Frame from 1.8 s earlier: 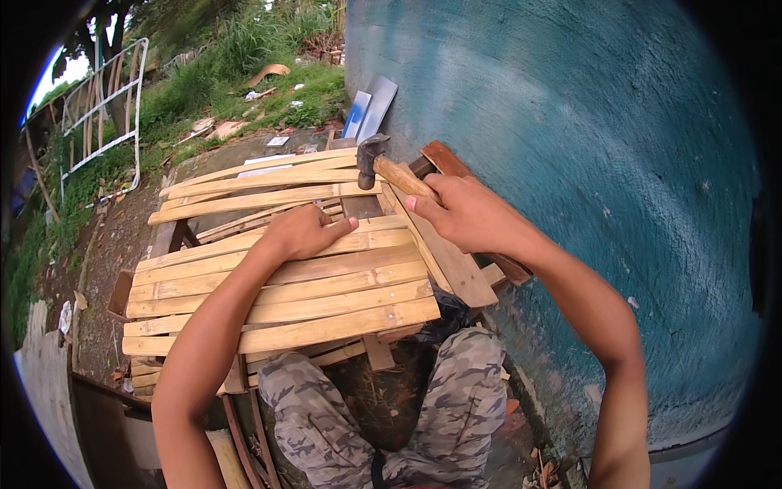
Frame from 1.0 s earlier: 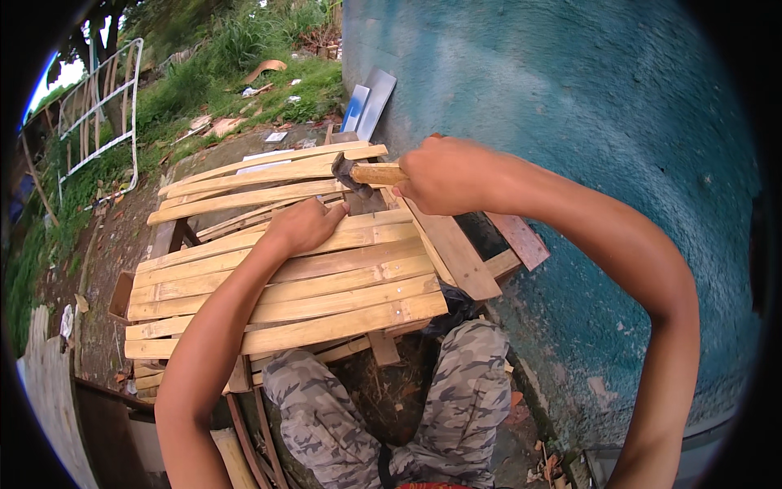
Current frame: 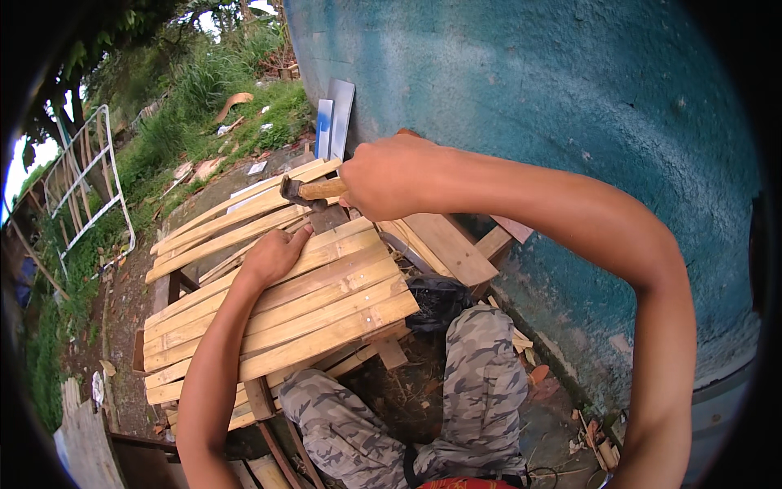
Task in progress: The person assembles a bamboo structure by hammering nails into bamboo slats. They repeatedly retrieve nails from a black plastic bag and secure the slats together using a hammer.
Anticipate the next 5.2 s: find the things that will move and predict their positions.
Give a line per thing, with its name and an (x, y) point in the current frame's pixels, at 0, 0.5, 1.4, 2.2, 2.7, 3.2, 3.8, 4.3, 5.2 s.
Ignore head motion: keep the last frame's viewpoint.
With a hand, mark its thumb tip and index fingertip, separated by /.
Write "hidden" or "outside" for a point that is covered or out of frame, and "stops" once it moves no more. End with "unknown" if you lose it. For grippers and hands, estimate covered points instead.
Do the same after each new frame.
claw hammer with wooden handle: (332, 188) (366, 175) (418, 246) (362, 182) (357, 176) (374, 202) (379, 113) (394, 112) (387, 211)
left hand: (312, 226)/(291, 259) (313, 227)/(291, 261) (317, 234)/(288, 270) (323, 237)/(290, 269) stops
right hand: (345, 207)/(375, 196) (369, 192)/(397, 201) (417, 250)/(409, 272) (365, 198)/(387, 198) (360, 191)/(389, 188) (370, 205)/(398, 198) (375, 138)/(395, 153) (377, 148)/(393, 162) (384, 207)/(411, 204)

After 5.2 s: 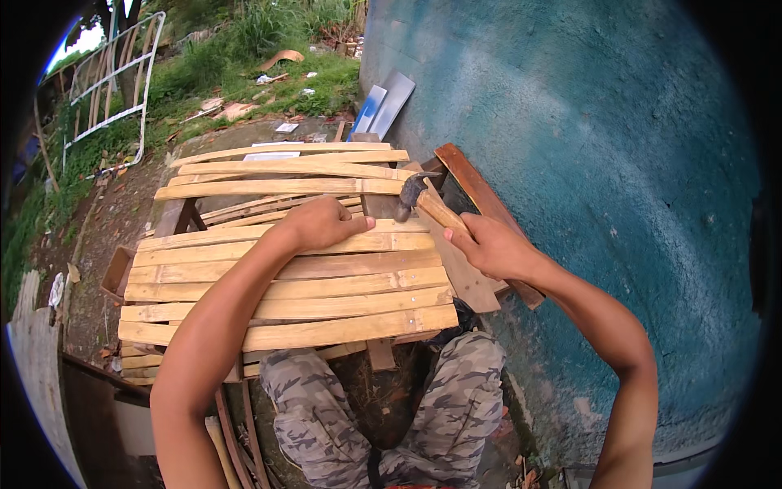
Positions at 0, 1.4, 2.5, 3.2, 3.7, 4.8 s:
claw hammer with wooden handle: (447, 219) (463, 246) (436, 267) (431, 263) (491, 244) (471, 264)
left hand: (374, 223)/(327, 242) (360, 222)/(321, 235) (386, 264)/(365, 212) (402, 363)/(393, 293) (381, 346)/(374, 289) unknown
right hand: (450, 215)/(468, 221) (461, 245)/(450, 267) (430, 265)/(418, 280) (427, 264)/(414, 278) (494, 264)/(500, 271) (478, 275)/(499, 282)

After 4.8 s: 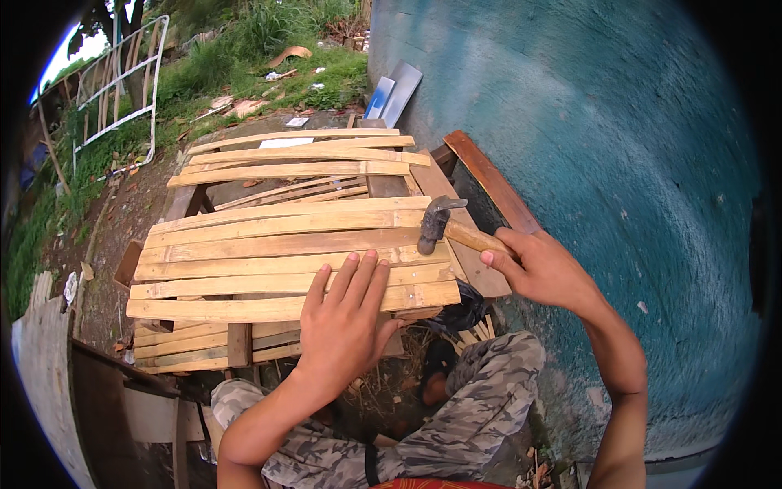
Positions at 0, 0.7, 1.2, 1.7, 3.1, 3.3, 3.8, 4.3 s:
claw hammer with wooden handle: (477, 240) (519, 231) (487, 279) (476, 293) (441, 308) (448, 280) (408, 205) hidden
right hand: (484, 250)/(506, 258) (506, 255)/(506, 265) (485, 298)/(494, 302) (479, 316)/(495, 312) (430, 310)/(430, 320) (437, 286)/(436, 294) (407, 219)/(412, 210) (386, 209)/(383, 203)

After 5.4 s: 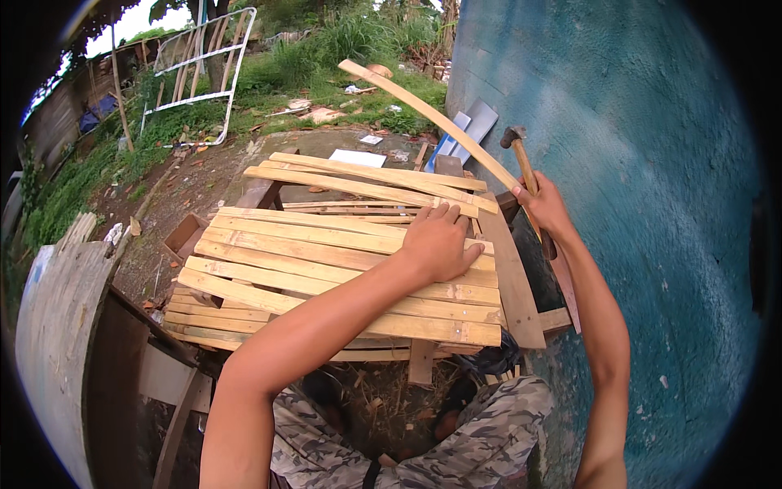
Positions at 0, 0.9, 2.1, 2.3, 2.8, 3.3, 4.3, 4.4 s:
claw hammer with wooden handle: (527, 174) (531, 221) (443, 371) (447, 373) (459, 339) (485, 353) (503, 358) (503, 357)
wooden frame with bamboo slats: (348, 253) (348, 253) (349, 261) (354, 261) (361, 249) (370, 248) stops
black plastic bag of nails: (495, 358) (495, 358) (495, 358) (495, 358) (495, 358) (495, 358) (478, 341) (477, 340)
left hand: (476, 249)/(456, 223) (174, 290)/(199, 278) (293, 337)/(267, 334) (298, 343)/(272, 340) (322, 363)/(291, 364) (375, 369)/(355, 353) (455, 364)/(453, 347) (455, 362)/(453, 344)
right hand: (514, 189)/(520, 185) (510, 235)/(515, 229) (420, 390)/(436, 386) (423, 387)/(442, 378) (448, 352)/(459, 348) (473, 362)/(481, 363) (489, 365)/(494, 364) (489, 365)/(494, 364)

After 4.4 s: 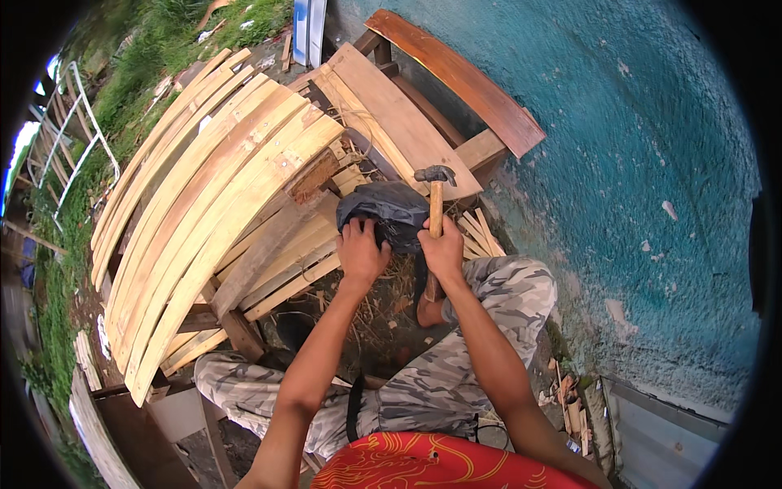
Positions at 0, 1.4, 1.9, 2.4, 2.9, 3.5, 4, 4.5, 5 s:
claw hammer with wooden handle: (436, 216) (431, 210) (441, 201) (438, 201) (452, 197) (447, 194) (452, 193) (455, 197) (457, 200)
black plastic bag of nails: (386, 214) (386, 208) (392, 207) (392, 206) (401, 204) (399, 199) (406, 199) stops
left hand: (385, 244)/(373, 225) (361, 203)/(354, 205) (372, 217)/(364, 205) (364, 207)/(364, 202) (366, 206)/(371, 199) (373, 193)/(371, 188) (392, 208)/(387, 198) (381, 213)/(379, 206) (394, 207)/(389, 202)
right hand: (422, 233)/(429, 229) (417, 226)/(421, 220) (423, 217)/(427, 211) (421, 216)/(425, 210) (431, 209)/(436, 203) (429, 206)/(433, 201) (431, 206)/(437, 200) (436, 211)/(440, 204) (437, 211)/(442, 204)

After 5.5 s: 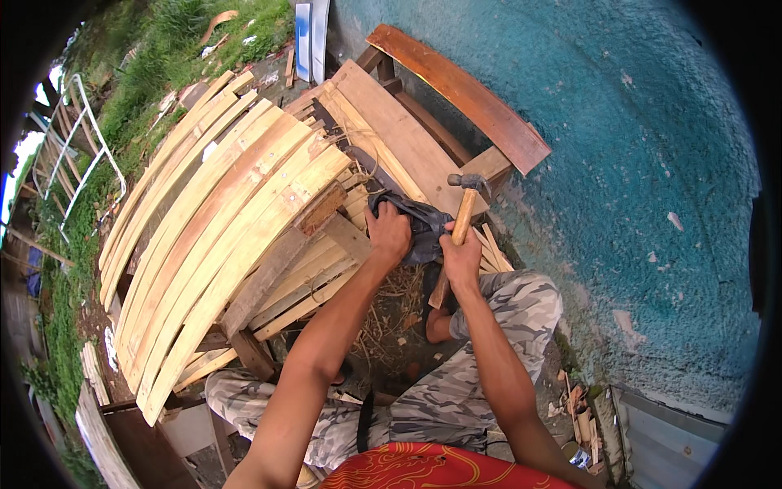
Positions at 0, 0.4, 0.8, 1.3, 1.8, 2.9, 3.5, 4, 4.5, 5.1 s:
claw hammer with wooden handle: (462, 224) (461, 223) (459, 222) (457, 221) (459, 223) (462, 225) (453, 228) (264, 243) (121, 278) (132, 277)
black plastic bag of nails: (417, 229) (419, 228) (417, 228) (410, 230) (411, 231) (412, 232) (396, 230) (396, 230) (396, 230) hidden
small metal nails: hidden hidden hidden (396, 215) (397, 211) (390, 215) (310, 337) (174, 437) (116, 322) (119, 320)
left hand: (403, 226)/(401, 224) (406, 231)/(405, 227) (404, 223)/(398, 217) (393, 209)/(394, 213) (394, 206)/(395, 211) (382, 212)/(392, 208) (303, 337)/(313, 331) (175, 433)/(172, 429) (112, 326)/(117, 319) (121, 324)/(124, 318)
right hand: (443, 236)/(447, 229) (440, 237)/(445, 230) (440, 239)/(444, 231) (438, 238)/(442, 229) (439, 238)/(443, 229) (442, 238)/(447, 232) (432, 238)/(439, 232) (256, 277)/(273, 264) (135, 290)/(135, 267) (143, 293)/(145, 268)

